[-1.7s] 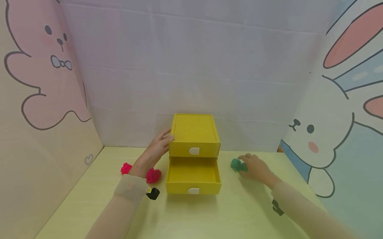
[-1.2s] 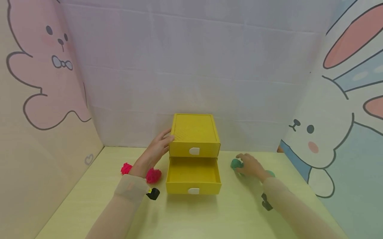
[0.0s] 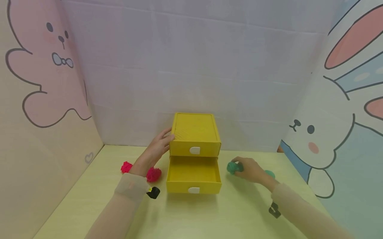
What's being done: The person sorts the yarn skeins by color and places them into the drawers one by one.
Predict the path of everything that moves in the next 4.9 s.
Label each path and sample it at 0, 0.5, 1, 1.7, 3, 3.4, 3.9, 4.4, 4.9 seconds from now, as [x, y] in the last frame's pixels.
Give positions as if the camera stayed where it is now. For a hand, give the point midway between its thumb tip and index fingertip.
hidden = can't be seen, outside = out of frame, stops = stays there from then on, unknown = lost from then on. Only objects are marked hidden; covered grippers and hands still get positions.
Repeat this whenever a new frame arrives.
green twisted yarn skein: [235, 168] [229, 163] [206, 165] [183, 170] [182, 174] stops
right hand: [232, 169] [225, 165] [202, 166] [179, 170] [185, 169] [216, 163] [239, 163] [254, 166] [265, 170]

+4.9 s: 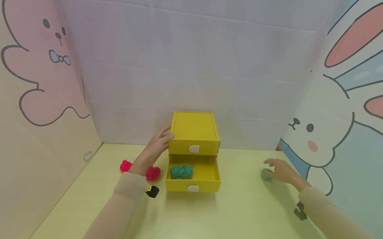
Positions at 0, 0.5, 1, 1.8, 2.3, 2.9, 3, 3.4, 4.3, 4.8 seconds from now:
round green yarn ball: [267, 175] [267, 174] [267, 174] [253, 167] [232, 164] [209, 162] [207, 164] [203, 168] [201, 172] [202, 172]
right hand: [264, 169] [264, 172] [263, 174] [248, 169] [228, 165] [206, 164] [204, 165] [200, 169] [200, 168] [218, 160]

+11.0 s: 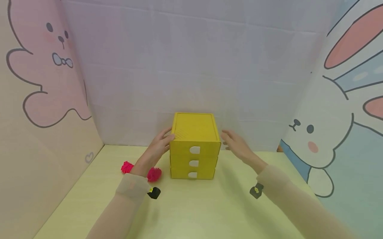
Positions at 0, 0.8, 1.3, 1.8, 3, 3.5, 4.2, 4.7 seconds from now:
left hand: [173, 131] [173, 131] [172, 131] [167, 144] [173, 175] [182, 177] [192, 176] [194, 177]

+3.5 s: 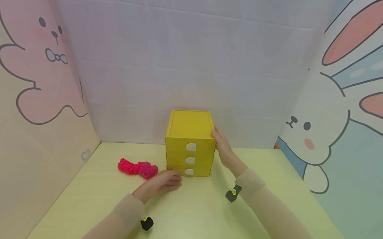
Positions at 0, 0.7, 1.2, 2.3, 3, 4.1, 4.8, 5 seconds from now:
yellow drawer with white handle: [189, 171] [189, 171] [189, 170] [189, 170] [189, 175] [189, 181] stops
left hand: [179, 174] [189, 173] [191, 174] [190, 174] [190, 181] [190, 192] [190, 198] unknown

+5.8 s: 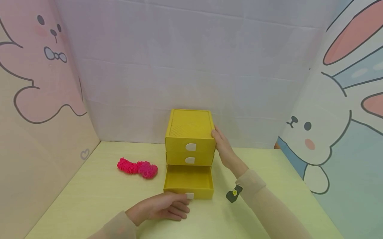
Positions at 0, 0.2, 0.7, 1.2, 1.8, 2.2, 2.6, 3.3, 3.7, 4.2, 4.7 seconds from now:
magenta yarn skein: [147, 170] [147, 170] [147, 170] [147, 170] [147, 170] [147, 170] [149, 171] [151, 169] [153, 165] [163, 167] [173, 171]
left hand: [187, 202] [184, 202] [174, 190] [154, 164] [150, 163] [150, 168] [150, 172] [153, 172] [155, 168] [167, 169] [177, 173]

